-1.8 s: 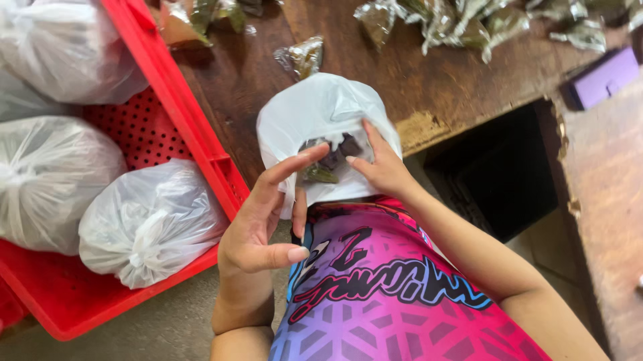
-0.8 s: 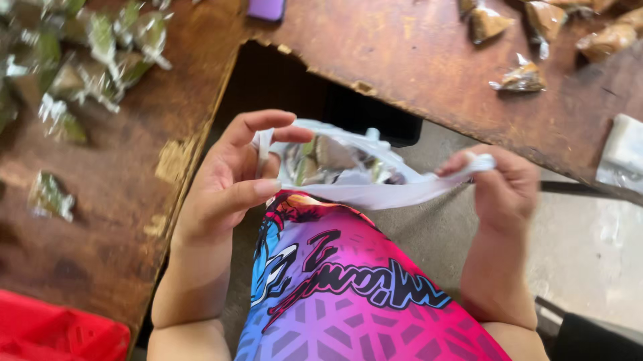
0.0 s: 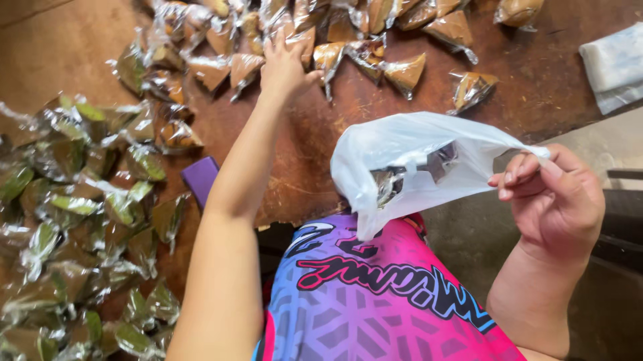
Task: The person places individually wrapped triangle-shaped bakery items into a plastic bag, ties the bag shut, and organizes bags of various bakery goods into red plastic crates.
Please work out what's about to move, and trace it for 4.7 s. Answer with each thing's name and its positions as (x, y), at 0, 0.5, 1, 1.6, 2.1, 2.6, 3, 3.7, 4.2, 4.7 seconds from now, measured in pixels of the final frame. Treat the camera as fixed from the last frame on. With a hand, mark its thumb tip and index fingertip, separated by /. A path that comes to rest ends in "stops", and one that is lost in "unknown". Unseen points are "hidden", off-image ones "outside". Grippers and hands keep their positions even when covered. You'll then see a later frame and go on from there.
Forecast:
white plastic bag: (412, 165) (410, 145) (406, 138) (391, 146) (410, 122) (417, 148) (402, 148) (401, 133) (404, 131) (413, 119)
wrapped triangle cake slices: (323, 60) (321, 75) (297, 88) (277, 89) (381, 157) (440, 142) (444, 142) (449, 127) (449, 128) (449, 115)
wrapped marbled cake slices: (368, 57) (368, 57) (368, 57) (368, 57) (368, 57) (368, 57) (373, 56) (330, 57) outside (382, 35)
left hand: (321, 76)/(307, 50) (330, 91)/(316, 61) (307, 103)/(294, 72) (284, 100)/(273, 81) (323, 162)/(365, 168) (379, 181)/(406, 142) (370, 71)/(388, 54) (330, 24)/(323, 33) outside (390, 34)/(394, 16)
right hand: (556, 172)/(532, 186) (558, 137)/(533, 142) (520, 126)/(503, 134) (494, 136)/(478, 134) (561, 135)/(469, 113) (579, 179)/(497, 139) (533, 202)/(478, 157) (532, 158)/(479, 125) (535, 151)/(483, 122) (548, 146)/(482, 115)

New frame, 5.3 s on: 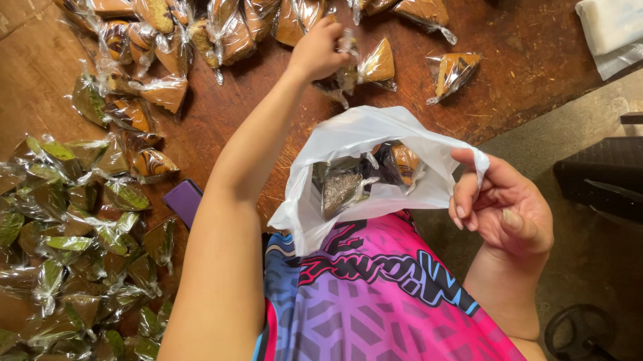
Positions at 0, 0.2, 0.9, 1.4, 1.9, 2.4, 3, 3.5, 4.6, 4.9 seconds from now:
white plastic bag: (364, 170) (364, 176) (362, 188) (369, 166) (370, 146) (358, 147) (352, 169) (350, 194) (349, 215) (345, 183)
wrapped marbled cake slices: (342, 65) (305, 72) (390, 164) (393, 152) (397, 128) (389, 128) (373, 166) hidden hidden hidden
wrapped brown cake slices: hidden hidden hidden outside outside outside (272, 115) (383, 195) hidden hidden
left hand: (348, 60)/(337, 45) (297, 59)/(294, 41) (403, 180)/(401, 148) outside outside outside (246, 106)/(259, 83) (402, 195)/(387, 175) (385, 239)/(440, 154) (377, 181)/(388, 157)
right hand: (515, 220)/(459, 155) (510, 225)/(457, 158) (484, 222)/(433, 165) (497, 200)/(441, 154) (500, 154)/(440, 124) (483, 154)/(432, 127) (446, 200)/(417, 161) (446, 232)/(418, 186) (409, 200)/(406, 181) (383, 166)/(381, 111)

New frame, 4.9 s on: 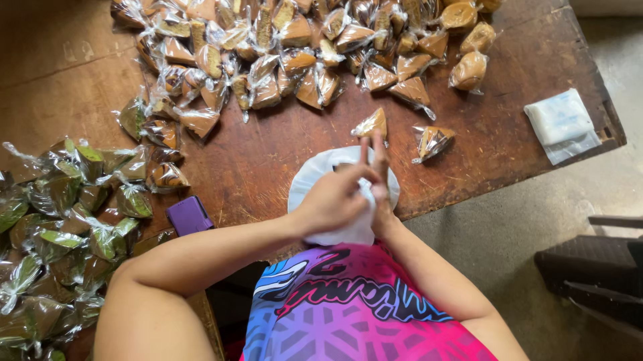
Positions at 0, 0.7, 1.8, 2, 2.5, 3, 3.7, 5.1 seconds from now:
white plastic bag: (342, 193) (347, 197) (338, 194) (335, 194) (337, 193) (338, 197) (333, 196) outside
left hand: (368, 195)/(379, 176) (328, 192)/(320, 188) (350, 185)/(354, 176) (350, 191)/(354, 184) (346, 209)/(341, 204) (337, 212)/(330, 181) (322, 273)/(299, 252) outside
right hand: (374, 179)/(376, 138) (400, 205)/(408, 207) (360, 177)/(346, 152) (371, 185)/(353, 164) (356, 216)/(356, 201) (379, 200)/(392, 168) (340, 200)/(334, 182) outside

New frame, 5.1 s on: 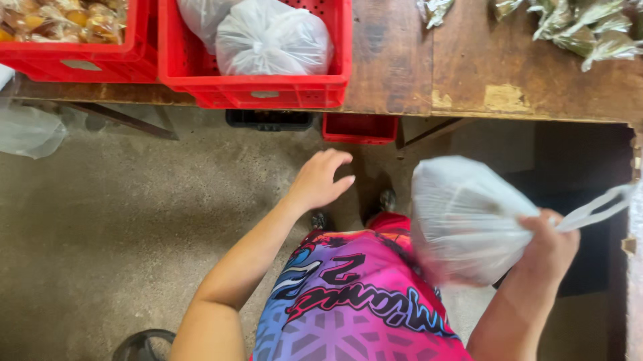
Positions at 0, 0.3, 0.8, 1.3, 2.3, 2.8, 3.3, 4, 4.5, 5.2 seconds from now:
white plastic bag: (470, 221) (488, 93) outside outside outside outside outside outside outside outside
tied white plastic bag: (206, 15) (206, 15) (206, 15) outside outside outside outside outside outside outside
left hand: (351, 181)/(348, 161) (313, 118)/(307, 97) (192, 70)/(181, 62) outside outside outside outside (272, 1)/outside (274, 1)/outside outside
right hand: (530, 220)/(535, 218) (547, 105)/(547, 91) outside outside outside outside (284, 18)/outside outside outside outside

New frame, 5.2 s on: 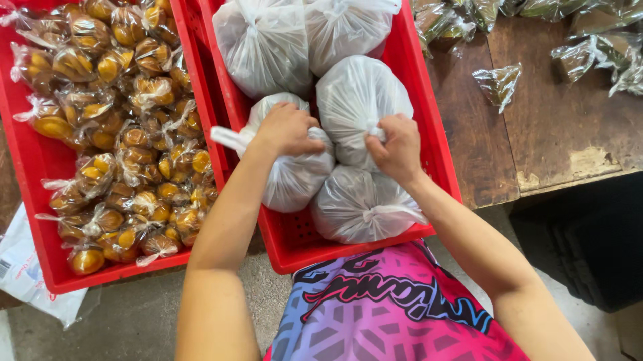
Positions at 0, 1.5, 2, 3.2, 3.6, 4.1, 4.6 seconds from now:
white plastic bag: (364, 108) (370, 108) (371, 105) (372, 115) (372, 115) (383, 168) (393, 222)
red crate of white bags: (327, 112) (327, 112) (327, 112) (327, 112) (335, 135) (361, 185) (361, 248)
tied white plastic bag: (288, 152) (296, 141) (296, 141) (296, 141) (296, 141) (292, 181) (310, 245)
tied white plastic bag: (263, 45) hidden (268, 33) (273, 59) (273, 59) (281, 102) (289, 148)
right hand: (372, 133)/(383, 133) (345, 93)/(359, 66) (347, 93)/(361, 66) (402, 214)/(405, 197) (389, 240)/(396, 228) (382, 211)/(377, 215) (398, 320)/(402, 311)

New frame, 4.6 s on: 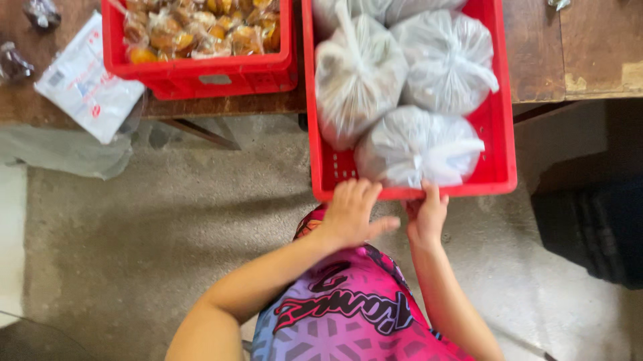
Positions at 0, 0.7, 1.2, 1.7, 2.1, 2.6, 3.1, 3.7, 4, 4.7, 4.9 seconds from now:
white plastic bag: (444, 62) (431, 101) (417, 110) (415, 116) (419, 109) (414, 107) (457, 132) (441, 216) (452, 216) (435, 149) (433, 141)
red crate of white bags: (407, 85) (384, 91) (374, 81) (367, 91) (362, 91) (371, 116) (424, 136) (424, 218) (434, 219) (415, 148) (413, 143)
red crate of wrapped pastries: (410, 120) (410, 120) (410, 120) (410, 120) (410, 120) (410, 120) (410, 120) (410, 120) (417, 85) (429, 91) (435, 105)
tied white plastic bag: (357, 78) (337, 119) (330, 122) (329, 128) (330, 115) (326, 121) (384, 149) (403, 227) (416, 231) (393, 155) (393, 146)
tied white plastic bag: (347, 10) (333, 15) (313, 30) (305, 47) (302, 48) (311, 49) (351, 75) (389, 179) (398, 185) (388, 111) (389, 113)
tied white plastic bag: hidden outside (406, 4) (403, 22) (399, 22) (399, 18) (431, 40) (432, 172) (438, 174) (435, 114) (434, 115)
left hand: (395, 223)/(378, 186) outside outside outside outside outside outside (418, 132)/(414, 124) (407, 129)/(401, 125) (426, 83)/(422, 78) (431, 96)/(427, 93)
right hand: (426, 182)/(431, 181) (414, 230)/(420, 229) (417, 224)/(413, 232) (403, 239)/(394, 251) (399, 241)/(389, 247) (392, 229)/(395, 238) (438, 241)/(437, 244) (440, 272)/(439, 276) (457, 270)/(454, 275) (418, 199)/(420, 208) (414, 189)/(418, 201)

